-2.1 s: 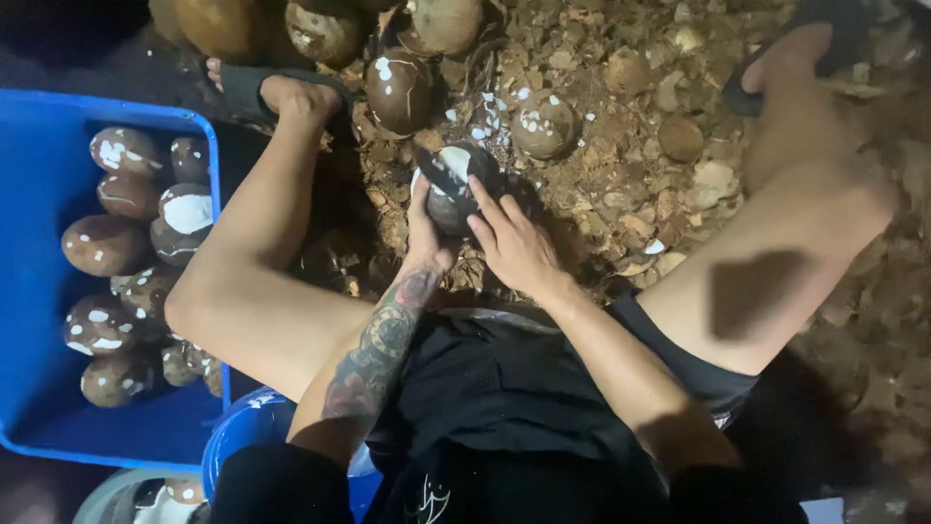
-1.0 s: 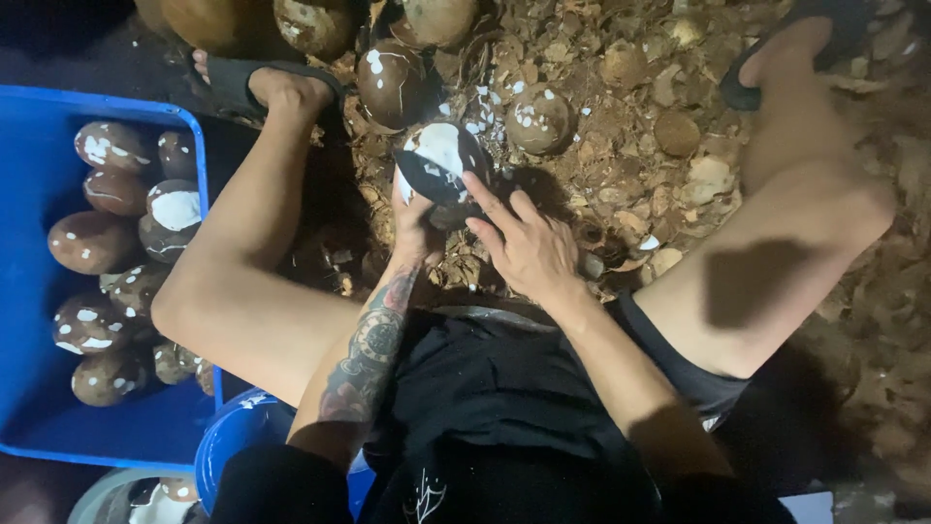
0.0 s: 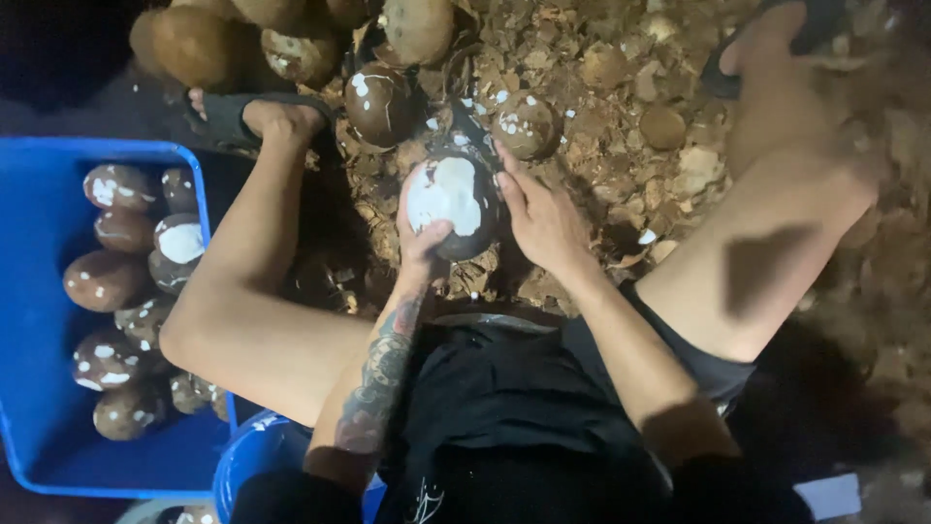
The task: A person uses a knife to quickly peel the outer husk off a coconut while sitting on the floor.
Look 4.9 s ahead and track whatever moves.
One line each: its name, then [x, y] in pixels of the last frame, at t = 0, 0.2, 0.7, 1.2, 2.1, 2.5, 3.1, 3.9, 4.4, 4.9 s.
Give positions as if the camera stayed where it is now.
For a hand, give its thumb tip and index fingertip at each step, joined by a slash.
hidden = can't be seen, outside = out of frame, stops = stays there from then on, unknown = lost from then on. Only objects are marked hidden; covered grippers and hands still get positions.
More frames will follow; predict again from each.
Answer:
partly peeled coconut: [452, 205] [440, 192] [460, 204] [441, 189] [445, 195] [445, 195] [450, 198] [446, 197] [463, 212] [468, 207]
dark-bladed knife: [477, 138] [448, 201] [486, 142] [443, 205] [442, 187] [458, 221] [462, 232] [454, 206] [526, 135] [469, 224]
left hand: [453, 218]/[425, 163] [431, 201]/[416, 168] [446, 204]/[445, 171] [406, 185]/[432, 183] [416, 185]/[441, 176] [414, 184]/[445, 180] [410, 181]/[441, 182] [412, 191]/[444, 185] [439, 199]/[463, 183] [445, 202]/[461, 190]
right hand: [502, 177]/[494, 143] [488, 238]/[478, 193] [508, 183]/[505, 147] [478, 244]/[469, 201] [476, 226]/[467, 186] [491, 265]/[481, 223] [495, 280]/[485, 238] [483, 251]/[477, 209] [533, 173]/[530, 139] [523, 250]/[521, 214]

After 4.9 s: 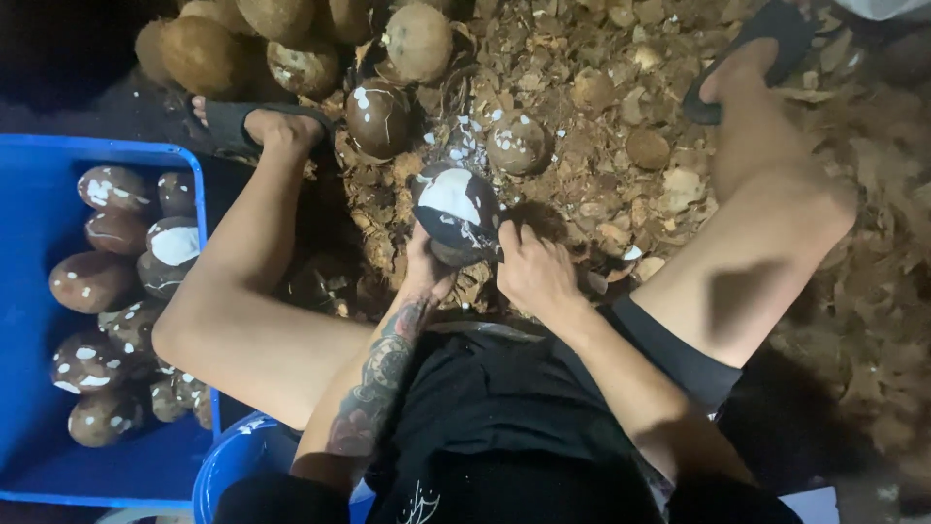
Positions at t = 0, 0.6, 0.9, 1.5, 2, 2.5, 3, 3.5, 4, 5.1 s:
partly peeled coconut: [457, 215] [461, 221] [450, 224] [452, 229] [445, 224] [438, 227] [445, 228] [440, 226] stops
dark-bladed knife: [458, 233] [444, 263] [439, 259] [441, 254] [436, 243] [495, 165] [437, 240] [439, 237] [454, 221] [443, 214]
left hand: [435, 210]/[450, 200] [444, 208]/[453, 228] [422, 233]/[443, 212] [423, 241]/[441, 214] [408, 217]/[438, 216] [400, 216]/[446, 231] [407, 235]/[433, 224] [403, 230]/[428, 214] [403, 224]/[431, 200] [433, 238]/[415, 183]
right hand: [510, 257]/[508, 223] [510, 261]/[507, 238] [503, 247]/[501, 227] [506, 251]/[505, 233] [494, 243]/[497, 221] [538, 205]/[541, 191] [497, 252]/[494, 213] [495, 242]/[494, 212] [510, 222]/[508, 208] [499, 229]/[501, 201]

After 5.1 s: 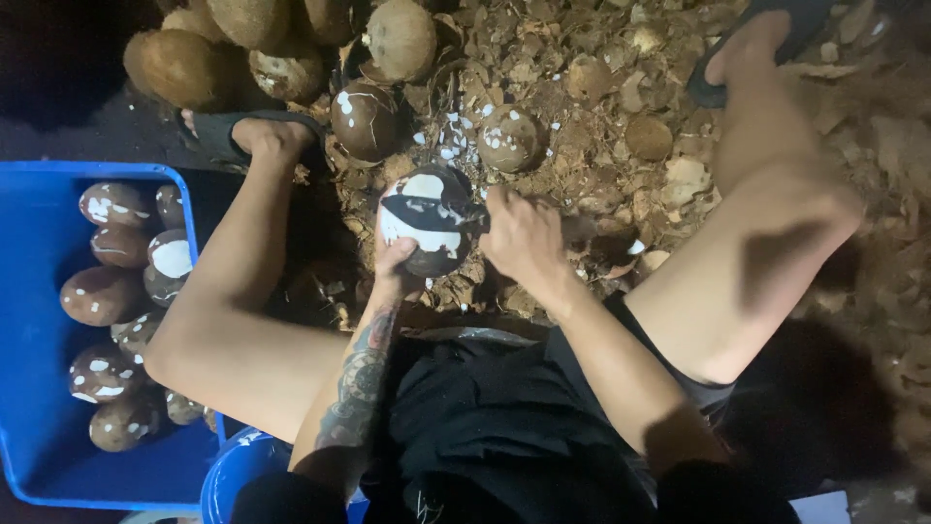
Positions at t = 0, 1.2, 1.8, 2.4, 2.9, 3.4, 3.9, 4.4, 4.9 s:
partly peeled coconut: [425, 224] [440, 232] [439, 222] [436, 221] [445, 234] [450, 240] [447, 246] stops
dark-bladed knife: [435, 214] [424, 256] [431, 235] [431, 239] [445, 198] [425, 256] [427, 241] [454, 219] [432, 232]
left hand: [419, 244]/[402, 185] [406, 238]/[426, 188] [465, 243]/[406, 181] [462, 247]/[402, 179] [460, 264]/[423, 193] [421, 251]/[434, 200] [432, 258]/[432, 177] [427, 274]/[437, 184] [438, 276]/[444, 194]
right hand: [493, 227]/[494, 198] [493, 258]/[480, 199] [492, 258]/[485, 202] [492, 254]/[478, 191] [503, 233]/[475, 195] [496, 259]/[458, 189] [499, 251]/[463, 206] [523, 244]/[497, 176] [502, 253]/[466, 199]

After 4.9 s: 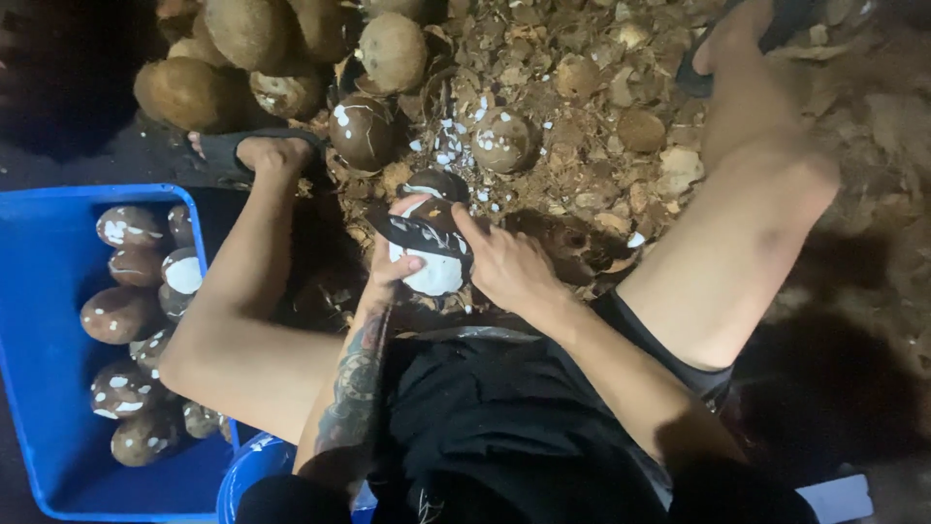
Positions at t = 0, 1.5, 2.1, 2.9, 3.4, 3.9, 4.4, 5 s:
partly peeled coconut: [431, 247] [431, 262] [434, 249] [434, 249] [433, 268] [445, 247] [449, 277] [445, 249]
dark-bladed knife: [422, 234] [494, 192] [441, 251] [428, 266] [481, 192] [440, 226] [493, 195] [491, 185]
left hand: [428, 277]/[432, 197] [412, 292]/[437, 206] [426, 276]/[433, 200] [441, 269]/[438, 199] [411, 312]/[451, 206] [453, 252]/[442, 205] [440, 310]/[471, 220] [397, 215]/[439, 207]
right hand: [492, 253]/[455, 201] [531, 232]/[528, 209] [500, 250]/[488, 235] [496, 261]/[488, 241] [533, 240]/[532, 235] [497, 251]/[488, 234] [515, 228]/[512, 231] [482, 230]/[470, 212]

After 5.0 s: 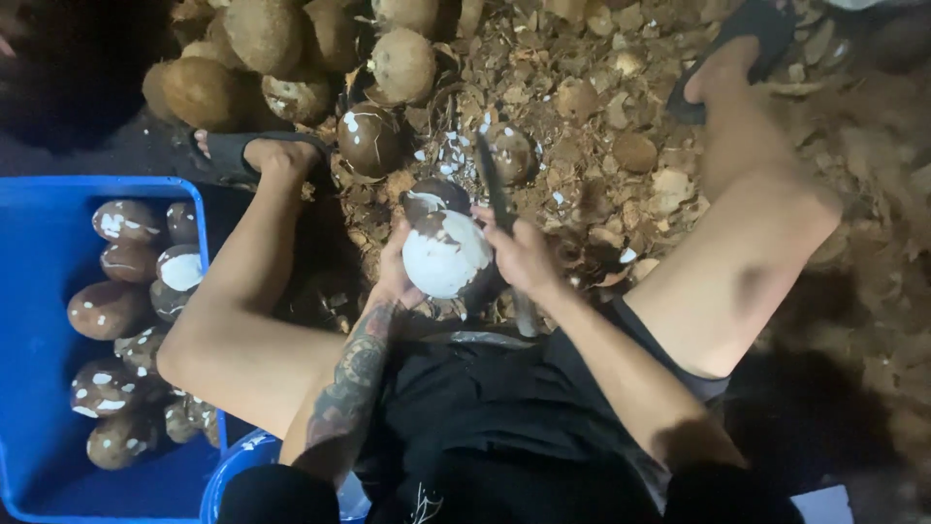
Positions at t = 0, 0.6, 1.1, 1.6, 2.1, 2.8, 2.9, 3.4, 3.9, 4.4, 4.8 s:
partly peeled coconut: [447, 255] [445, 240] [442, 234] [448, 249] [446, 237] stops
dark-bladed knife: [495, 192] [448, 240] [463, 198] [468, 197] [455, 217] [447, 233] [434, 258] [459, 199] [434, 252] [445, 220] [437, 254]
left hand: [402, 219]/[442, 214] [438, 248]/[429, 199] [432, 249]/[427, 197] [393, 237]/[439, 181] [407, 218]/[441, 209] [399, 212]/[435, 201] [404, 207]/[416, 211] [417, 229]/[425, 198] [420, 217]/[418, 191] [442, 231]/[430, 197] [438, 216]/[425, 193]
right hand: [485, 234]/[473, 217] [490, 266]/[491, 242] [495, 248]/[498, 238] [495, 243]/[499, 227] [491, 257]/[492, 239] [475, 266]/[479, 241] [464, 266]/[468, 249] [499, 251]/[502, 238] [483, 260]/[482, 235] [491, 261]/[494, 244] [487, 264]/[485, 235]

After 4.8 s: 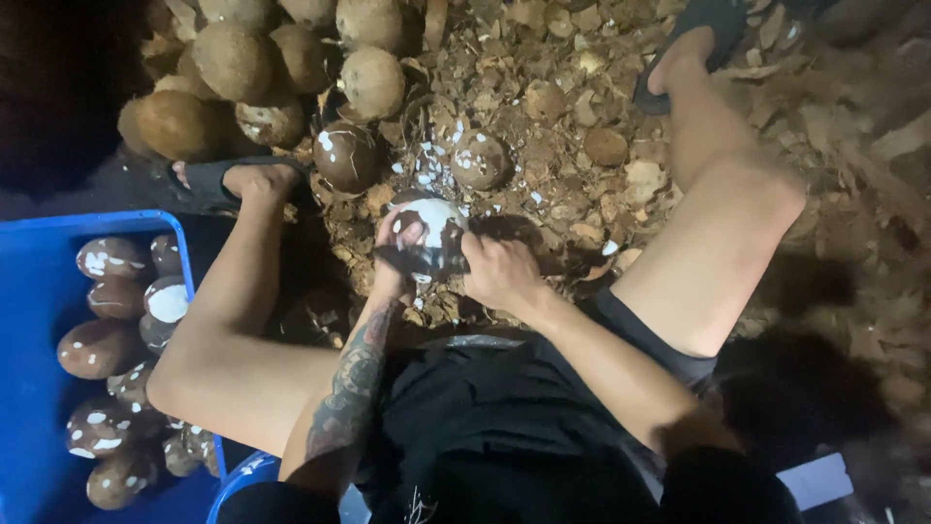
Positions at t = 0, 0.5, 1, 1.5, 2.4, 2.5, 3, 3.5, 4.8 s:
dark-bladed knife: [422, 261] [417, 275] [434, 217] [426, 257] [431, 221] [431, 256] [442, 215] [448, 210] [459, 195]
left hand: [419, 223]/[406, 202] [372, 219]/[413, 207] [373, 223]/[413, 216] [381, 217]/[414, 218] [375, 219]/[418, 212] [378, 222]/[416, 214] [394, 220]/[415, 221] [418, 227]/[417, 215] [394, 211]/[421, 214]
right hand: [471, 267]/[468, 238] [473, 272]/[462, 251] [482, 264]/[476, 257] [468, 266]/[463, 244] [474, 258]/[470, 245] [468, 260]/[462, 250] [490, 251]/[489, 240] [487, 253]/[489, 243] [489, 245]/[491, 237]

